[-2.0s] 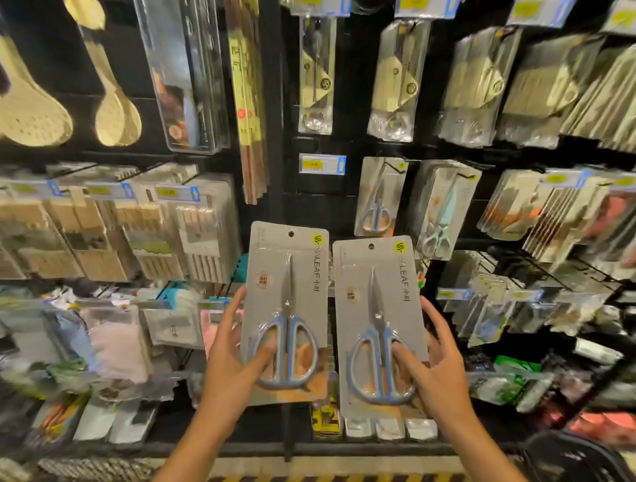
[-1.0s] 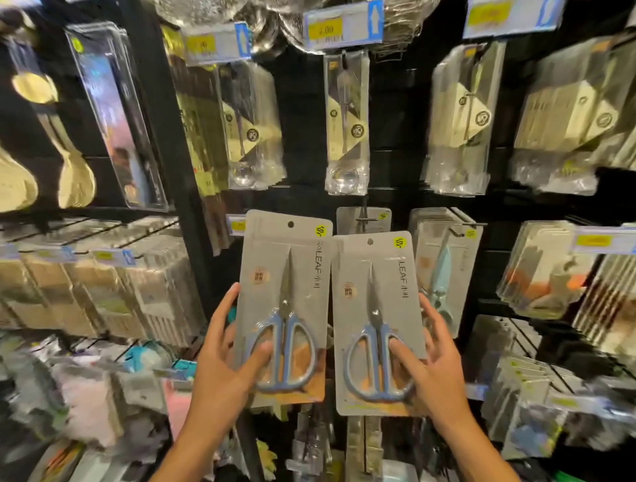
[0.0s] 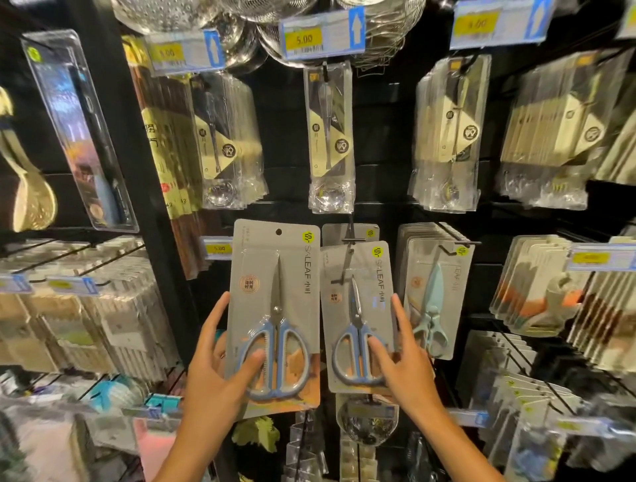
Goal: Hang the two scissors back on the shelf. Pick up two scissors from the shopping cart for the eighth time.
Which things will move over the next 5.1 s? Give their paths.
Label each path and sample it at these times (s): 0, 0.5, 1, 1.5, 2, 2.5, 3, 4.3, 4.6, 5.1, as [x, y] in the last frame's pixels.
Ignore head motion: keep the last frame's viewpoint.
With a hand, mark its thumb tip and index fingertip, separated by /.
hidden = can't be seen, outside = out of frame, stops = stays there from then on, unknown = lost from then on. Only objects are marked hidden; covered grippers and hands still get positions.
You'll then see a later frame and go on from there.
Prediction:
packaged blue-handled scissors: [358, 317] [351, 286] [349, 273] [352, 234] [352, 234] [352, 234] [352, 234] hidden hidden hidden
packaged blue-handled scissors: [275, 316] [280, 296] [276, 301] [306, 329] [345, 331] [351, 328] [352, 308] [353, 272] [353, 272] hidden
left hand: [266, 354]/[230, 294] [272, 329]/[238, 272] [267, 335]/[233, 278] [299, 361]/[261, 309] [328, 371]/[300, 307] [334, 363]/[309, 303] [330, 340]/[318, 294] [289, 432]/[295, 393] outside outside
right hand: [370, 338]/[397, 295] [360, 303]/[387, 272] [355, 316]/[377, 288] [345, 344]/[352, 299] [384, 349]/[389, 307] [391, 343]/[393, 307] [368, 338]/[387, 293] [336, 420]/[329, 395] outside outside

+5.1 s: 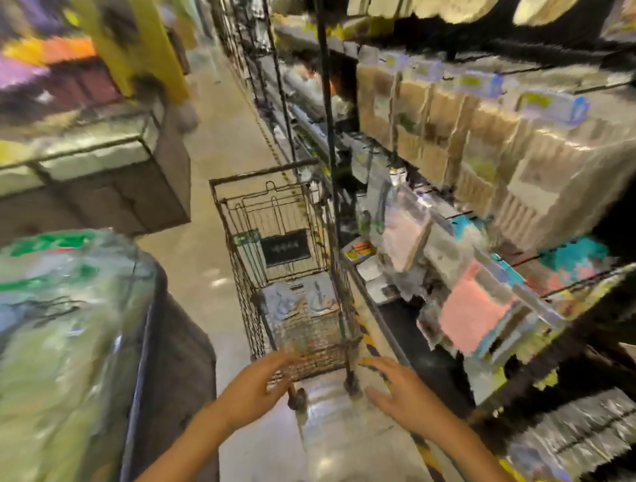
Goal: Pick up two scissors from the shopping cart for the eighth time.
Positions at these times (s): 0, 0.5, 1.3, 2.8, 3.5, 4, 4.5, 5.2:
packaged blue-handled scissors: [320, 295] [320, 295] [320, 295] [319, 294] [307, 294] [286, 295] [284, 298] [276, 295]
packaged blue-handled scissors: hidden hidden hidden hidden [306, 263] [306, 263] [312, 283] [301, 283]
left hand: [291, 379]/[305, 361] [223, 367]/[231, 352] [288, 287]/[289, 279] [288, 309]/[291, 305] [299, 297]/[293, 288] [283, 294]/[275, 283] [281, 298]/[273, 287] [273, 294]/[264, 284]
right hand: [362, 389]/[356, 361] [290, 346]/[289, 329] [318, 283]/[316, 278] [317, 304]/[327, 288] [311, 300]/[314, 294] [313, 300]/[321, 295] [315, 305]/[329, 288] [312, 301]/[315, 294]

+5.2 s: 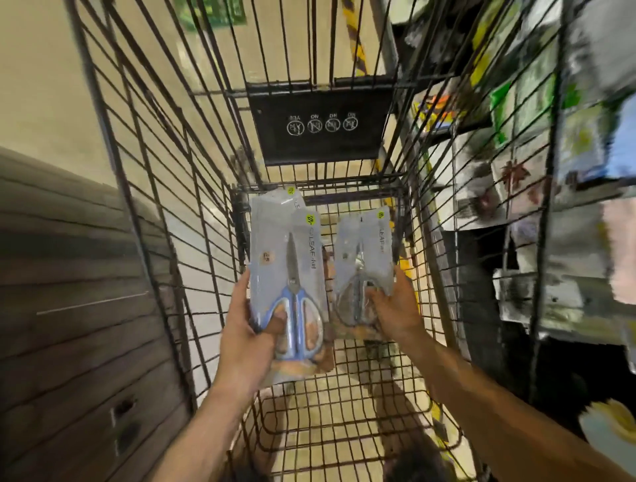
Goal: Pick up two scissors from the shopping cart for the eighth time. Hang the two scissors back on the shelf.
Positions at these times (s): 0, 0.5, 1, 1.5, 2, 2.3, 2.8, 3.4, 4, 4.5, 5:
packaged blue-handled scissors: [290, 291] outside hidden hidden hidden hidden hidden hidden hidden hidden hidden
left hand: [285, 312]/[259, 267] outside/[96, 400] unknown
right hand: [367, 290]/[376, 267] outside unknown

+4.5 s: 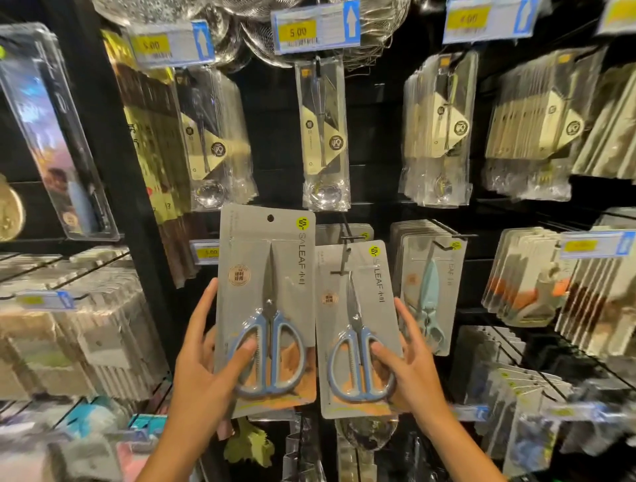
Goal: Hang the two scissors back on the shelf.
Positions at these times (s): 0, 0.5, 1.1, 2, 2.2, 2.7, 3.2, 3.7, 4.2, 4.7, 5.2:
packaged blue-handled scissors: [267, 310] [263, 297] [270, 302] [297, 343] [324, 342] [354, 329] [350, 327] [344, 301] [344, 282] [340, 278] [340, 278]
packaged blue-handled scissors: [358, 328] [349, 293] [348, 278] [353, 235] [353, 235] [353, 235] [353, 235] [353, 235] hidden hidden hidden
left hand: [256, 340]/[216, 279] [254, 326]/[216, 267] [267, 336]/[227, 275] [283, 384]/[251, 316] [305, 385]/[277, 312] [334, 361]/[309, 293] [330, 354]/[309, 291] [331, 328]/[313, 275] [337, 312]/[318, 264] [299, 372]/[300, 332] outside
right hand: [373, 346]/[396, 300] [363, 313]/[389, 278] [365, 311]/[384, 285] [346, 354]/[348, 310] [369, 353]/[371, 309] [397, 333]/[396, 297] [389, 337]/[390, 302] [351, 323]/[380, 279] [349, 304]/[380, 268] [341, 367]/[341, 336] outside

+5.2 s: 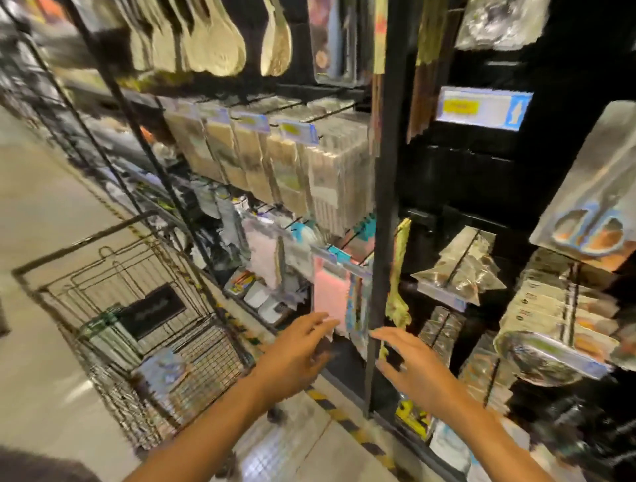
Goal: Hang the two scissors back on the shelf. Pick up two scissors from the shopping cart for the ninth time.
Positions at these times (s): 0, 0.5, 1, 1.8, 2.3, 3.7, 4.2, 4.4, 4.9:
packaged blue-handled scissors: [165, 372] [165, 372] [165, 372] [165, 372] [165, 372] [196, 354] [197, 348] [195, 351] [175, 326]
packaged blue-handled scissors: hidden hidden hidden hidden hidden [162, 370] [160, 370] [161, 370] [139, 345]
left hand: [331, 353]/[340, 318] [127, 459]/[134, 420] outside/[52, 478] [128, 381]/[123, 373] [148, 381]/[144, 366] [174, 373]/[160, 388] [175, 377]/[151, 381] [175, 378]/[157, 380] [147, 358]/[126, 347]
right hand: [380, 360]/[372, 331] [204, 431]/[194, 410] [168, 416]/[158, 402] [170, 331]/[176, 329] [171, 350]/[189, 348] [195, 360]/[203, 349] [198, 360]/[204, 344] [196, 361]/[203, 344] [176, 340]/[182, 317]

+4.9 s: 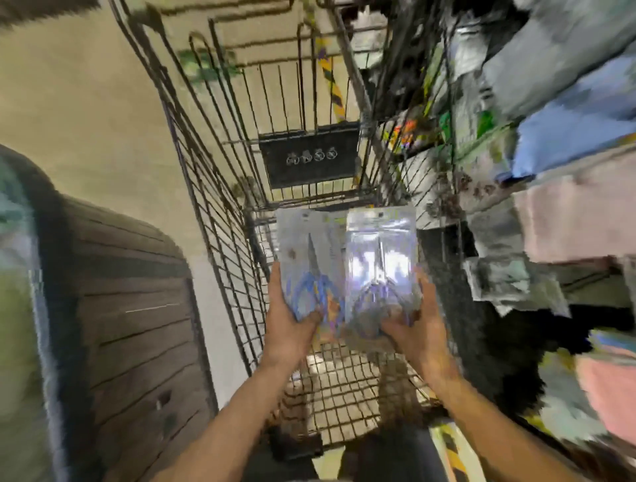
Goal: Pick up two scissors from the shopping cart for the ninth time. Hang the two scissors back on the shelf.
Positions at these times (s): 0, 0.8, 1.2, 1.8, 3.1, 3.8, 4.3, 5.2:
packaged blue-handled scissors: [382, 275] outside outside hidden hidden hidden hidden hidden
packaged blue-handled scissors: [311, 275] outside outside hidden hidden hidden hidden hidden
left hand: [322, 315]/[290, 263] outside outside unknown
right hand: [380, 315]/[405, 273] outside outside unknown

